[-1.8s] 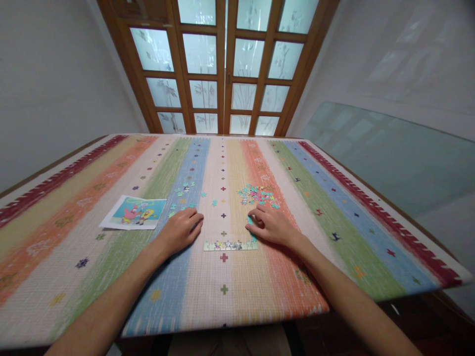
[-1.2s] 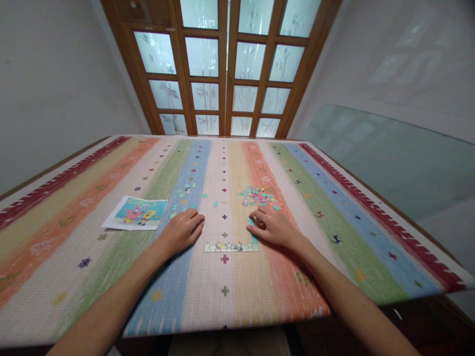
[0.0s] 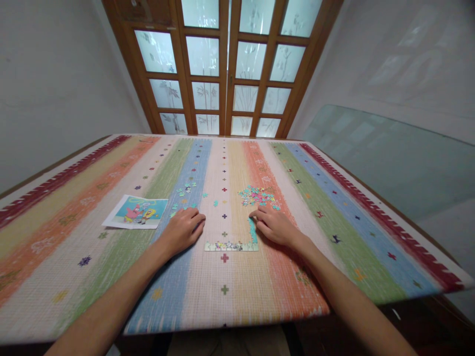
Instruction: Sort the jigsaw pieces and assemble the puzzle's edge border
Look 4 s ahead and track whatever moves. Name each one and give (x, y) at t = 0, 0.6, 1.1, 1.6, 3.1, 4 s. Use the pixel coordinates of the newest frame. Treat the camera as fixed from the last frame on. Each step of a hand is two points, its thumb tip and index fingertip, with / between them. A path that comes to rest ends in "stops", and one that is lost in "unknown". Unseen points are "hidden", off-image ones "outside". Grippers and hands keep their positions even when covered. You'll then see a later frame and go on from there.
left hand: (203, 222)/(204, 223) (209, 226)/(217, 225) (207, 224)/(213, 222) (196, 208)/(192, 209) (208, 235)/(209, 238) (209, 236)/(211, 240)

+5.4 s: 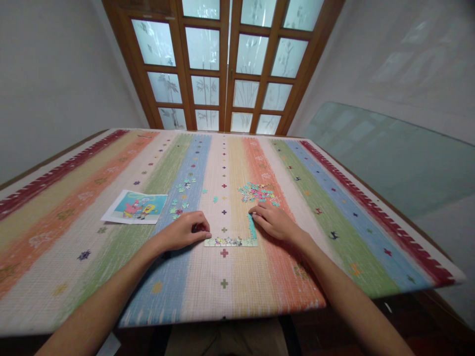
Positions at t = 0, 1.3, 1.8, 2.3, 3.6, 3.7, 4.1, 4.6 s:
left hand: (211, 235)/(207, 236) (212, 234)/(206, 236) (209, 223)/(203, 232) (189, 209)/(190, 211) (186, 209)/(184, 210) (185, 209)/(184, 210) (171, 201)/(171, 202) (189, 209)/(181, 212)

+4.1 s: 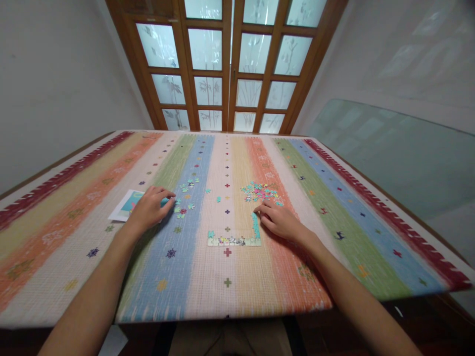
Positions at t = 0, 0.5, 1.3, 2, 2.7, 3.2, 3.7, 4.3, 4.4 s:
teal jigsaw edge piece: (219, 199) (219, 199) (219, 199) (219, 199) (220, 199) (219, 208) stops
left hand: (175, 201)/(176, 202) (193, 209)/(185, 212) (188, 186)/(188, 187) (207, 194)/(205, 195) (221, 201)/(216, 201) (215, 210)/(221, 215) (215, 205)/(214, 205) (215, 208)/(215, 209) (215, 208)/(215, 209)

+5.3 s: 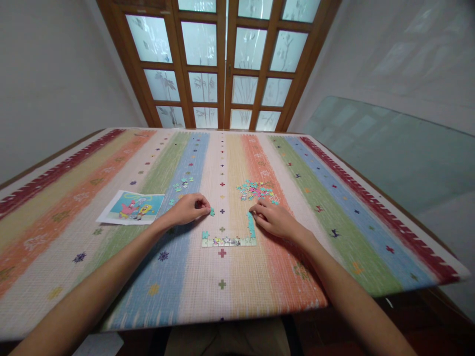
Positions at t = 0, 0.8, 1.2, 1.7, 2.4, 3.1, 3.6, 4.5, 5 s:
teal jigsaw edge piece: (212, 212) (209, 214) (204, 221) (203, 219) (204, 221) (204, 222) (204, 221) (205, 223) (205, 227)
left hand: (209, 210)/(207, 213) (208, 216)/(209, 216) (201, 224)/(206, 223) (199, 223)/(203, 220) (200, 222)/(203, 222) (201, 221)/(205, 220) (202, 221)/(203, 221) (203, 219)/(201, 222) (204, 222)/(205, 225)

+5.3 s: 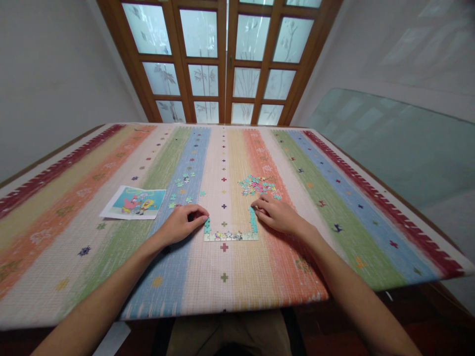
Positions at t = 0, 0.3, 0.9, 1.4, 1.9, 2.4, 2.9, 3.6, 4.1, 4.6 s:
left hand: (206, 218)/(207, 221) (206, 219)/(207, 222) (207, 222)/(207, 221) (208, 222)/(207, 222) (206, 220)/(208, 222) (208, 241)/(209, 222) (208, 236)/(206, 223) (208, 235)/(208, 222) (207, 235)/(208, 221) (207, 239)/(208, 224)

